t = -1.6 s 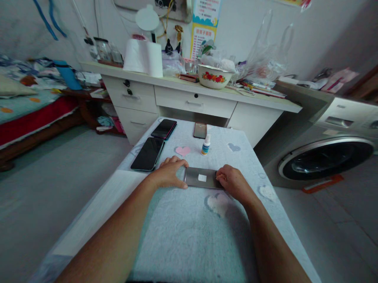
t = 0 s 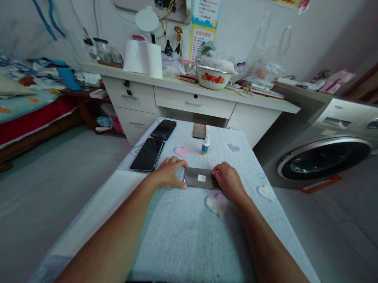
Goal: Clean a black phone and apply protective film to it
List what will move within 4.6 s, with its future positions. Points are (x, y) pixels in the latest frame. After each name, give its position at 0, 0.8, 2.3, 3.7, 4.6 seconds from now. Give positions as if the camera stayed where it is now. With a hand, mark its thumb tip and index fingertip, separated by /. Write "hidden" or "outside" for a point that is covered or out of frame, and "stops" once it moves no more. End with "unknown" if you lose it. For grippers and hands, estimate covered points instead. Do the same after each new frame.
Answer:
small cleaning wipe: (215, 171) (224, 172) (213, 169) (217, 170) (226, 175)
right hand: (216, 172)/(214, 173) (225, 172)/(223, 174) (215, 170)/(211, 171) (218, 170)/(215, 172) (228, 175)/(225, 176)

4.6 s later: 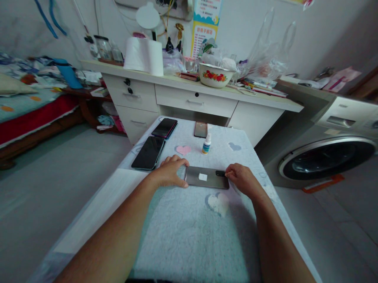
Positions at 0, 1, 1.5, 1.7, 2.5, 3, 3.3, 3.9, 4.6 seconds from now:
small cleaning wipe: (227, 174) (224, 169) (216, 168) (215, 169) (215, 173) (217, 168) (224, 169) (227, 174) (222, 176)
right hand: (229, 174)/(226, 175) (225, 169)/(222, 170) (217, 168)/(214, 170) (217, 169)/(214, 171) (217, 173)/(214, 175) (218, 168)/(215, 170) (225, 169)/(222, 170) (230, 175)/(226, 176) (225, 177)/(221, 178)

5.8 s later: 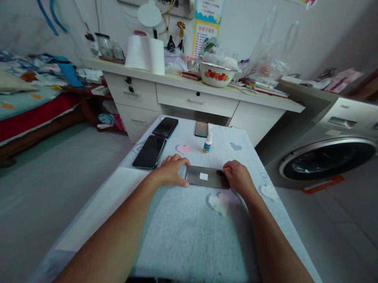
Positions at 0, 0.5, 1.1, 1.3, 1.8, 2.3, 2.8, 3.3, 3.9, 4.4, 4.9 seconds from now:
small cleaning wipe: (225, 170) (218, 172) (217, 175) (223, 176) (229, 173) (228, 173) (230, 183) (224, 186) (221, 187) (218, 186) (212, 186)
right hand: (226, 169)/(224, 171) (220, 173)/(217, 173) (220, 176)/(216, 177) (225, 178)/(221, 179) (231, 174)/(228, 175) (230, 174)/(228, 175) (232, 185)/(229, 187) (228, 188)/(223, 190) (225, 188)/(222, 191) (221, 186)/(219, 189) (215, 186)/(212, 188)

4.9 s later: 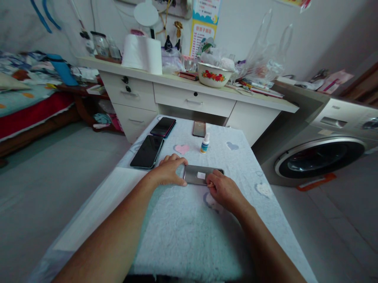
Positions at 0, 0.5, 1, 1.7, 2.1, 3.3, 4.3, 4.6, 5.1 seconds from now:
small cleaning wipe: (210, 185) (225, 182) (211, 180) (226, 177) (216, 175) (223, 180) (222, 175) (222, 175) (219, 176)
right hand: (212, 185)/(209, 186) (230, 185)/(225, 184) (213, 181)/(210, 183) (227, 178)/(224, 178) (218, 176)/(215, 176) (226, 180)/(222, 180) (225, 176)/(221, 176) (224, 176)/(220, 176) (221, 177)/(217, 177)

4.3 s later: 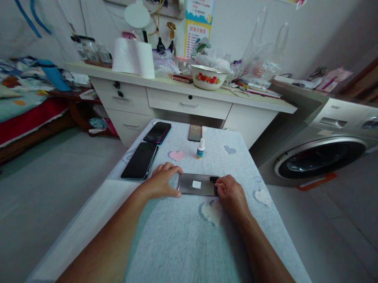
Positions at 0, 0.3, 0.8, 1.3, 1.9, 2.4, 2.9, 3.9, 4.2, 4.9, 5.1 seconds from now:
small cleaning wipe: (218, 184) (217, 185) (214, 185) (213, 186) (211, 188) (205, 189) (208, 189) (208, 184) (202, 190) stops
right hand: (220, 186)/(216, 185) (220, 186)/(216, 185) (217, 187)/(213, 187) (216, 188)/(212, 187) (215, 191)/(209, 188) (210, 191)/(203, 191) (212, 191)/(206, 190) (211, 184)/(206, 186) (206, 190)/(200, 191) (207, 188)/(202, 189) (205, 190)/(199, 192)

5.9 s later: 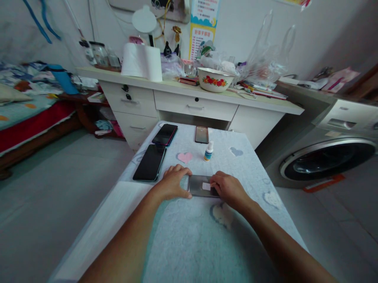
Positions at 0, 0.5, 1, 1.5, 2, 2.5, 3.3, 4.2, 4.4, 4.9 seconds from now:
small cleaning wipe: (212, 184) (213, 184) (213, 183) (218, 178) (218, 185) (215, 177) (197, 177) (192, 175) stops
right hand: (215, 184)/(212, 187) (215, 184)/(211, 186) (215, 183)/(211, 184) (220, 178)/(216, 179) (221, 186)/(217, 187) (217, 176)/(214, 178) (199, 176)/(197, 178) (194, 174)/(191, 174) (192, 176)/(189, 175) (192, 177)/(189, 176)

